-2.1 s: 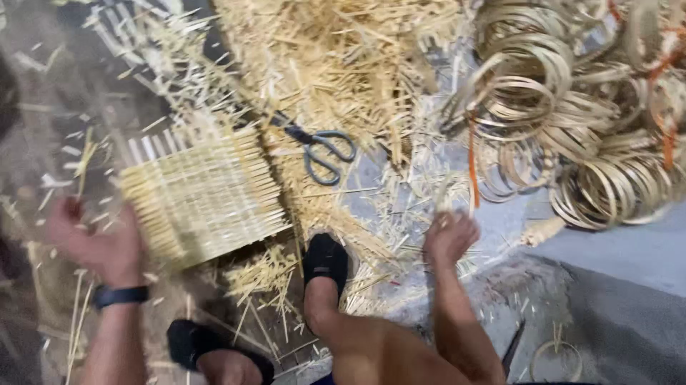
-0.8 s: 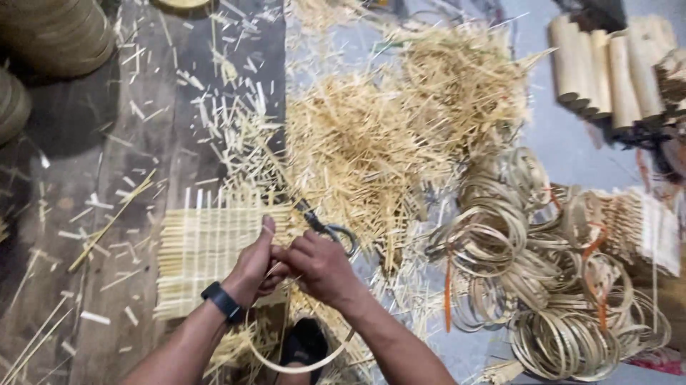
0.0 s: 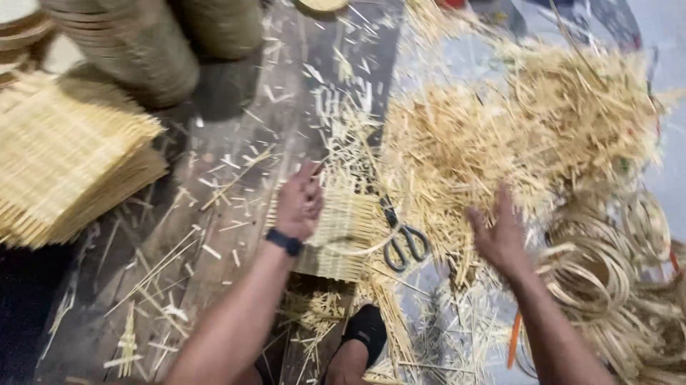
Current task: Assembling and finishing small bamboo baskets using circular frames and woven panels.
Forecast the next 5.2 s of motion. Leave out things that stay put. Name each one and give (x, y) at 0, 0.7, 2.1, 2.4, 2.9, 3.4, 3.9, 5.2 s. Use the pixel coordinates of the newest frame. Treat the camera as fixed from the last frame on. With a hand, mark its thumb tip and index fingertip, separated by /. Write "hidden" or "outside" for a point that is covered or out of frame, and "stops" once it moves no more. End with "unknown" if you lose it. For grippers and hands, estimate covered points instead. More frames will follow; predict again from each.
bamboo hoop: (348, 210) (366, 222) (332, 213) (333, 217) (339, 213) (332, 215) (348, 231) (323, 233)
woven bamboo panel: (334, 230) (334, 230) (334, 230) (334, 230) (330, 203) (321, 206) (341, 220) hidden
grey-handled scissors: (399, 235) (399, 235) (399, 235) (399, 235) (399, 235) (399, 235) (399, 235) (420, 310)
left hand: (307, 162)/(321, 164) (333, 171)/(326, 187) (295, 209)/(288, 205) (291, 206)/(287, 203) (338, 184)/(340, 180) (335, 197)/(338, 199) (346, 202)/(343, 187) (348, 247)/(341, 206)
right hand: (476, 204)/(500, 178) (417, 174)/(421, 205) (368, 210)/(371, 206) (367, 210)/(370, 209) (315, 250)/(321, 210) (336, 225)/(334, 217) (390, 175)/(380, 173) (436, 293)/(442, 293)

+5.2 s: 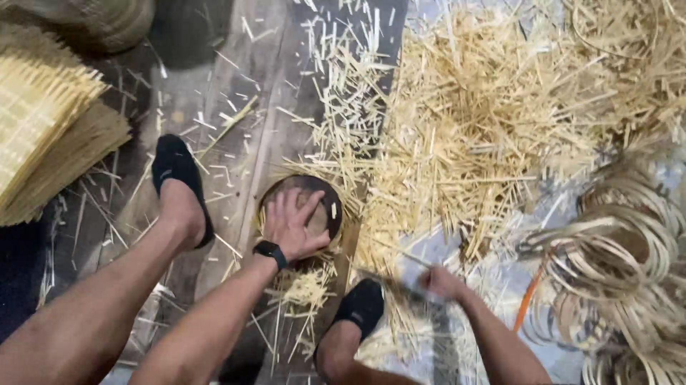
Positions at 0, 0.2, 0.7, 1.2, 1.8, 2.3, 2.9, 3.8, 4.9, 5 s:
bamboo hoop: (300, 218) (300, 212) (311, 205) (324, 217) (310, 224) (315, 224) (318, 229) (316, 224) stops
grey-handled scissors: (407, 289) (460, 189) (449, 217) (380, 226) (374, 218) (382, 221) (366, 217) (373, 221) (376, 215) (367, 217)
round wooden mold block: (303, 214) (302, 209) (315, 203) (330, 217) (315, 221) (318, 220) (320, 227) (319, 223) (310, 223) (313, 224)
pile of bamboo shavings: (493, 118) (513, 103) (574, 92) stops
left hand: (328, 233)/(322, 187) (328, 233)/(323, 188) (334, 235)/(329, 185) (346, 247)/(337, 191) (321, 243)/(329, 192) (325, 246)/(340, 201) (337, 252)/(337, 199) (340, 254)/(334, 197) (318, 254)/(335, 205) (317, 258)/(340, 212)
right hand: (425, 274)/(431, 273) (465, 198)/(481, 206) (434, 233)/(440, 236) (380, 240)/(405, 229) (398, 232)/(400, 225) (387, 232)/(404, 222) (381, 229)/(400, 217) (380, 225)/(399, 220) (383, 231)/(406, 222) (377, 227)/(397, 216)

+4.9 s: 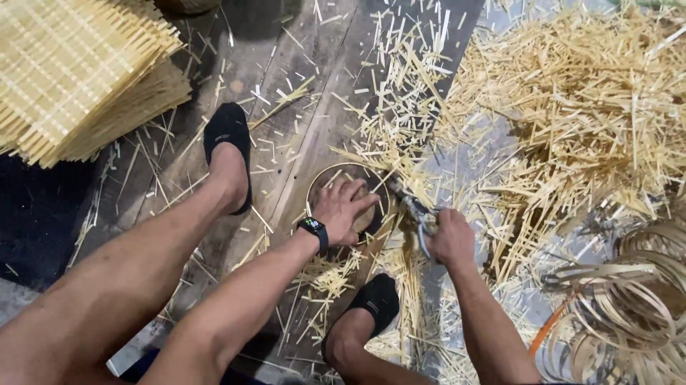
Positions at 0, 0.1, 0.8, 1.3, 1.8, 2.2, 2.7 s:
bamboo hoop: (347, 205) (350, 207) (340, 212) (344, 222) (355, 217) (363, 203) (368, 200)
grey-handled scissors: (414, 209) (405, 209) (483, 219) stops
round wooden mold block: (349, 206) (352, 208) (359, 222) (359, 222) (359, 222) (367, 205) (369, 228)
left hand: (351, 238)/(376, 193) (350, 242)/(379, 200) (369, 177)/(364, 171) (375, 187)/(367, 182) (328, 194)/(322, 195) (339, 215)/(340, 211) (368, 214)/(362, 196)
right hand: (416, 226)/(439, 220) (410, 221)/(431, 214) (424, 232)/(431, 227) (389, 226)/(392, 228) (394, 235)/(391, 240) (389, 234)/(388, 240) (363, 229)/(381, 209)

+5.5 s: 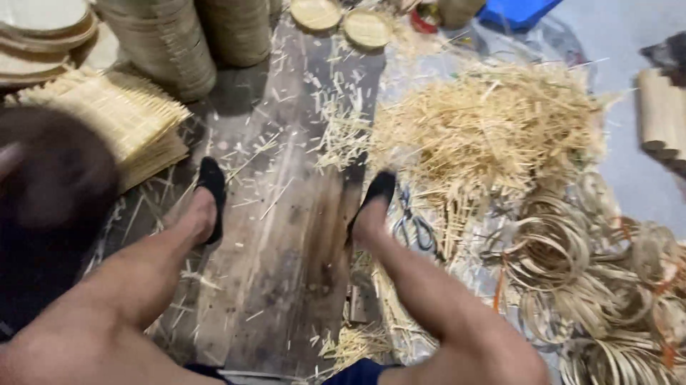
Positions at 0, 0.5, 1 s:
round wooden mold block: (51, 192) (315, 271) (320, 266)
woven bamboo panel: (113, 115) (113, 115) (23, 146)
left hand: (119, 104)/(123, 99) (283, 261)/(287, 261) (103, 210)/(51, 187)

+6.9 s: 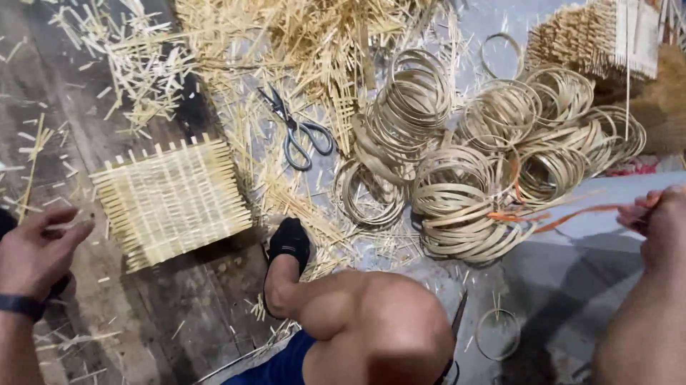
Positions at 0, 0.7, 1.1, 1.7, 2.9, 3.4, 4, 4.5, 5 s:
bamboo hoop: hidden hidden hidden (415, 79) (211, 242) (160, 170) (153, 168) (173, 197) (172, 199)
orange plastic tie: (563, 217) (564, 225) (588, 275) outside stops
left hand: (88, 225)/(71, 217) (94, 207)/(77, 198) (111, 206)/(96, 192) (55, 211)/(35, 201) (138, 146)/(167, 195) (52, 147)/(93, 157) (49, 157)/(80, 168) (111, 205)/(109, 204) (125, 216)/(119, 212)
right hand: (669, 196)/(655, 201) (610, 246)/(600, 238) (648, 295)/(643, 276) (411, 95)/(439, 86) (172, 190)/(163, 182) (221, 110)/(216, 134) (195, 105)/(197, 132) (209, 173)/(215, 166) (207, 178)/(211, 171)

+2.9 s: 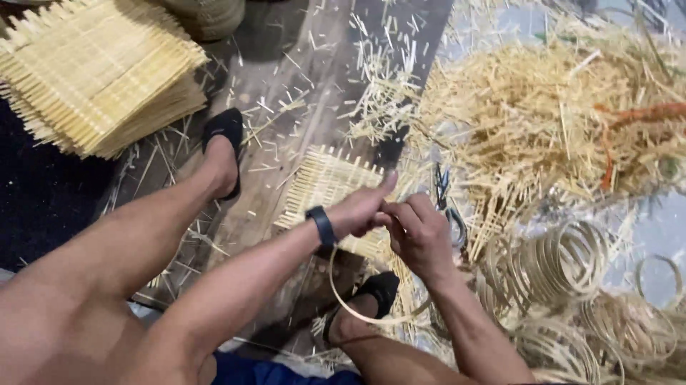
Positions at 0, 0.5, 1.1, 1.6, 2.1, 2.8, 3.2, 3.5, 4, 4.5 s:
woven bamboo panel: (332, 195) (332, 195) (332, 195) (332, 195) (332, 195) (332, 195) (332, 195) (349, 186) (338, 208) (344, 213)
bamboo hoop: (381, 273) (387, 195) (377, 187) (343, 198) (339, 198) (342, 199) (338, 205) (342, 195) (341, 205) (344, 213)
left hand: (390, 171)/(377, 215) (348, 137)/(359, 157) (329, 135)/(337, 153) (306, 174)/(305, 172) (302, 184)/(300, 178) (306, 185)/(302, 180) (304, 182)/(300, 176) (339, 165)/(344, 163) (346, 175)/(352, 175) (354, 176)/(351, 175)
right hand: (385, 216)/(388, 208) (464, 190)/(439, 199) (443, 170)/(426, 187) (378, 201)/(384, 198) (375, 204)/(380, 201) (376, 204)/(381, 203) (377, 209)/(381, 204) (304, 233)/(318, 195) (355, 184)/(358, 170) (379, 175)/(376, 176)

